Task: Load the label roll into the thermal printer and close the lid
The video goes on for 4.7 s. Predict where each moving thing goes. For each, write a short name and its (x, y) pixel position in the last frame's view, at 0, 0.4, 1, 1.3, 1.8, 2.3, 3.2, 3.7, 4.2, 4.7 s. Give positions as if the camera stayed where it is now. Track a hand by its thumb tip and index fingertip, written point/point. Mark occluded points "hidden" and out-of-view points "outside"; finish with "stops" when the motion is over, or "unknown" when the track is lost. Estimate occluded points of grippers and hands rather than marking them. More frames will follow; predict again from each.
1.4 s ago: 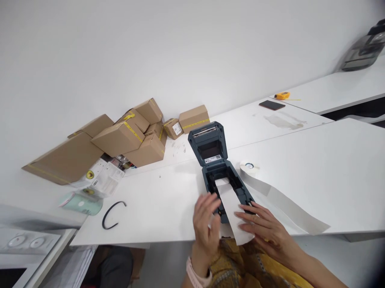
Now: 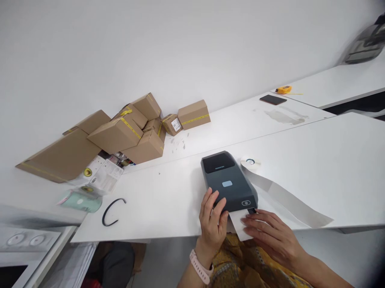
dark teal thermal printer with hinged lid: (229, 182) (228, 184) (228, 186) (228, 185) (227, 184) (228, 185) (226, 185) (228, 183) (225, 178) (223, 175)
right hand: (254, 234)/(244, 231) (251, 238)/(242, 235) (244, 186)/(242, 176) (243, 187)/(245, 176) (259, 204)/(242, 194) (257, 202)/(242, 193) (240, 201)/(228, 192) (249, 195)/(243, 176) (224, 126)/(216, 130) (229, 119)/(228, 115)

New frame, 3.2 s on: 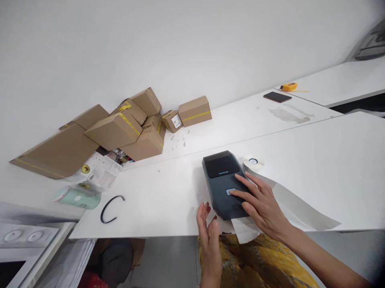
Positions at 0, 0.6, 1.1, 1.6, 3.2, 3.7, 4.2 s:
dark teal thermal printer with hinged lid: (228, 185) (230, 183) (227, 179) (224, 175) stops
narrow white paper roll with black core: hidden hidden (224, 179) (224, 179) hidden (273, 166) (273, 166)
left hand: (209, 219)/(203, 207) (219, 216)/(206, 197) (205, 174)/(202, 169) (214, 171)/(204, 164) (211, 172)/(203, 163) stops
right hand: (243, 202)/(231, 193) (253, 197)/(247, 176) (229, 123)/(219, 128) (234, 116)/(233, 112) unknown

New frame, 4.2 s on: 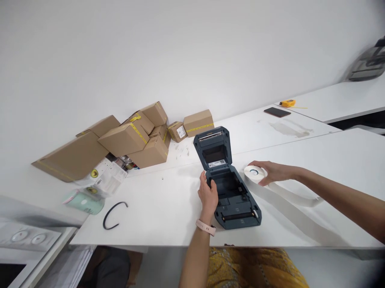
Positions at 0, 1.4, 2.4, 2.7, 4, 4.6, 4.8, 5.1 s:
dark teal thermal printer with hinged lid: (227, 185) (227, 186) (227, 185) (227, 186) (231, 193) stops
left hand: (212, 180)/(206, 172) (210, 179)/(213, 174) (210, 178)/(214, 175) (211, 182)/(210, 175) (220, 204)/(207, 193) (220, 204)/(210, 192) (221, 217)/(209, 205) (236, 234)/(251, 252)

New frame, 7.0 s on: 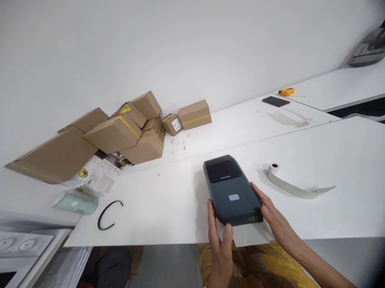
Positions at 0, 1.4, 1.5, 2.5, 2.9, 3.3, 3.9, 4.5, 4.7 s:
dark teal thermal printer with hinged lid: (232, 190) (226, 181) stops
wide white label roll with blue core: hidden (225, 180) (225, 180) (224, 181) (235, 185) (266, 165) (254, 167) stops
left hand: (226, 220)/(209, 202) (211, 177)/(206, 171) (210, 177)/(206, 170) (209, 177)/(200, 166) (209, 177)/(201, 166) stops
right hand: (259, 205)/(253, 184) (217, 111)/(216, 113) (235, 127)/(228, 127) (229, 192)/(215, 178) (250, 195)/(226, 179) (273, 175)/(254, 158) (260, 177)/(246, 162) (279, 170)/(267, 166) (278, 167)/(268, 167)

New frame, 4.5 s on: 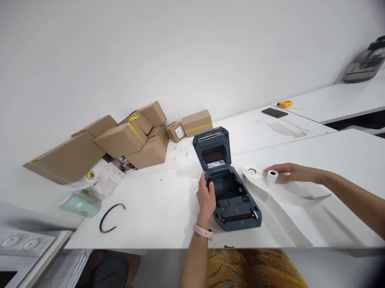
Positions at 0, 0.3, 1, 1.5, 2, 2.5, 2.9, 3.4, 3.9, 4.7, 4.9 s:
dark teal thermal printer with hinged lid: (226, 186) (227, 187) (227, 187) (227, 186) (226, 186) (226, 185) (225, 184) (224, 184) (228, 186) (232, 194) (232, 194)
narrow white paper roll with black core: (273, 177) (274, 174) (229, 188) (227, 187) (226, 186) (225, 187) (225, 188) (225, 187) (225, 188) hidden hidden
left hand: (210, 182)/(205, 173) (210, 182)/(204, 172) (211, 182)/(204, 172) (213, 181)/(204, 173) (213, 182)/(206, 174) (215, 182)/(207, 174) (216, 181)/(208, 174) (216, 182)/(209, 175) (201, 131)/(195, 125) (232, 225)/(234, 212) (232, 226)/(235, 214)
right hand: (277, 177)/(265, 174) (274, 174)/(266, 174) (224, 187)/(225, 186) (218, 188)/(216, 182) (218, 187)/(218, 183) unknown

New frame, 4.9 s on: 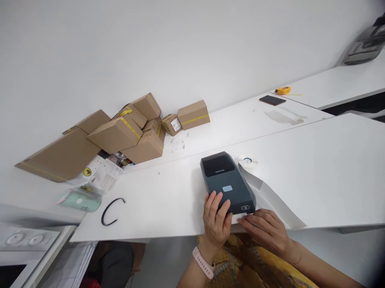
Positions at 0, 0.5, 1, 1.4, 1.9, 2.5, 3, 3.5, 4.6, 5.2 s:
dark teal thermal printer with hinged lid: (227, 183) (227, 184) (226, 183) (227, 185) (227, 184) (227, 185) (224, 185) (223, 184) (222, 176) (222, 175)
left hand: (227, 214)/(230, 202) (223, 216)/(230, 204) (222, 215)/(230, 206) (239, 217)/(252, 230) (247, 215)/(255, 220) (240, 217)/(250, 226) (203, 214)/(204, 206) (218, 210)/(207, 197) (208, 168)/(203, 165) (212, 171)/(203, 163)
right hand: (252, 226)/(240, 222) (242, 187)/(243, 174) (244, 191)/(244, 176) (254, 202)/(241, 189) (253, 203)/(242, 189) (253, 203)/(242, 191) (234, 203)/(225, 191) (234, 202)/(226, 192) (212, 110)/(210, 123) (220, 164)/(218, 167)

